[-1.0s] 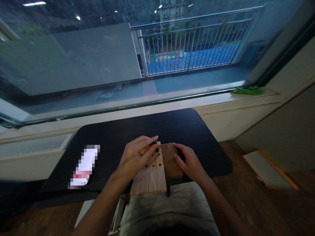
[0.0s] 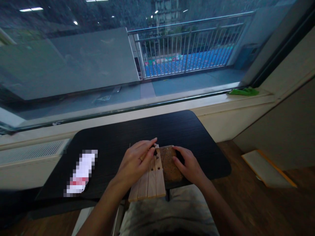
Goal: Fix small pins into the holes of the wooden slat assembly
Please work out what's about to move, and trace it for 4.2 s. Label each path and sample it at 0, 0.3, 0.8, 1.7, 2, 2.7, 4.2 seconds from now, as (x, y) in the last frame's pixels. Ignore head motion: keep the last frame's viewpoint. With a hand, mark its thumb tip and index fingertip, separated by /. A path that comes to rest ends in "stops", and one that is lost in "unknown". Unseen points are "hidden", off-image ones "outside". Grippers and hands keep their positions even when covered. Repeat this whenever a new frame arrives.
small black pin-pushing tool: (155, 152) (155, 152) (155, 151) (152, 147) stops
left hand: (153, 149)/(160, 139) (152, 149)/(160, 139) (153, 149)/(157, 144) (154, 148)/(151, 148) (152, 149)/(151, 148) (152, 150)/(154, 146) (156, 148)/(155, 145)

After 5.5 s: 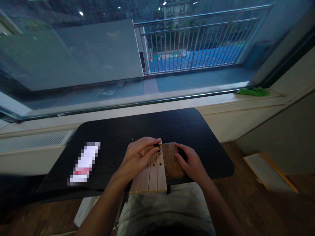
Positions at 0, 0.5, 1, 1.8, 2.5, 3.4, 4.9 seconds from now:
left hand: (157, 147)/(162, 142) (158, 147)/(163, 142) (160, 143)/(161, 138) (158, 145)/(158, 141) (158, 144)/(160, 141) (164, 146)/(162, 141) (161, 145)/(162, 141)

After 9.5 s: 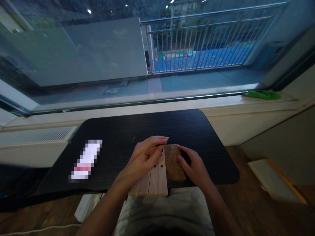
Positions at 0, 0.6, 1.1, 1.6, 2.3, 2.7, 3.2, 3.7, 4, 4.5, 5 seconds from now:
right hand: (180, 156)/(177, 147) (180, 156)/(177, 147) (180, 157)/(177, 147) (180, 156)/(177, 147) (179, 157)/(178, 147) (179, 157)/(178, 147) (169, 159)/(164, 152) (163, 162)/(161, 152) stops

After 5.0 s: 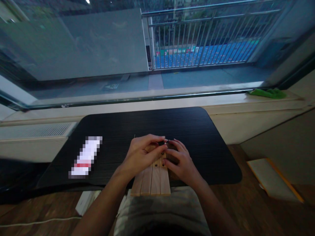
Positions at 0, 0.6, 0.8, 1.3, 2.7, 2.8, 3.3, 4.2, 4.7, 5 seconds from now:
right hand: (162, 160)/(161, 150) (163, 160)/(161, 150) (163, 161)/(161, 149) (180, 157)/(180, 146) (193, 159)/(189, 159) (195, 155)/(195, 152) (195, 163)/(193, 165) (205, 157)/(202, 154) (199, 158)/(199, 157) (185, 156)/(184, 148)

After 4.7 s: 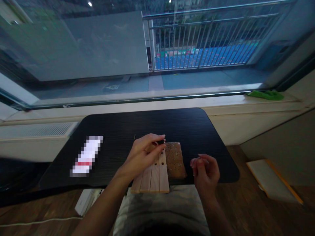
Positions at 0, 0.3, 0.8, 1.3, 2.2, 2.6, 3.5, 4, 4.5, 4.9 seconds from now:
right hand: (198, 158)/(198, 157) (184, 156)/(183, 148) (180, 157)/(177, 151) stops

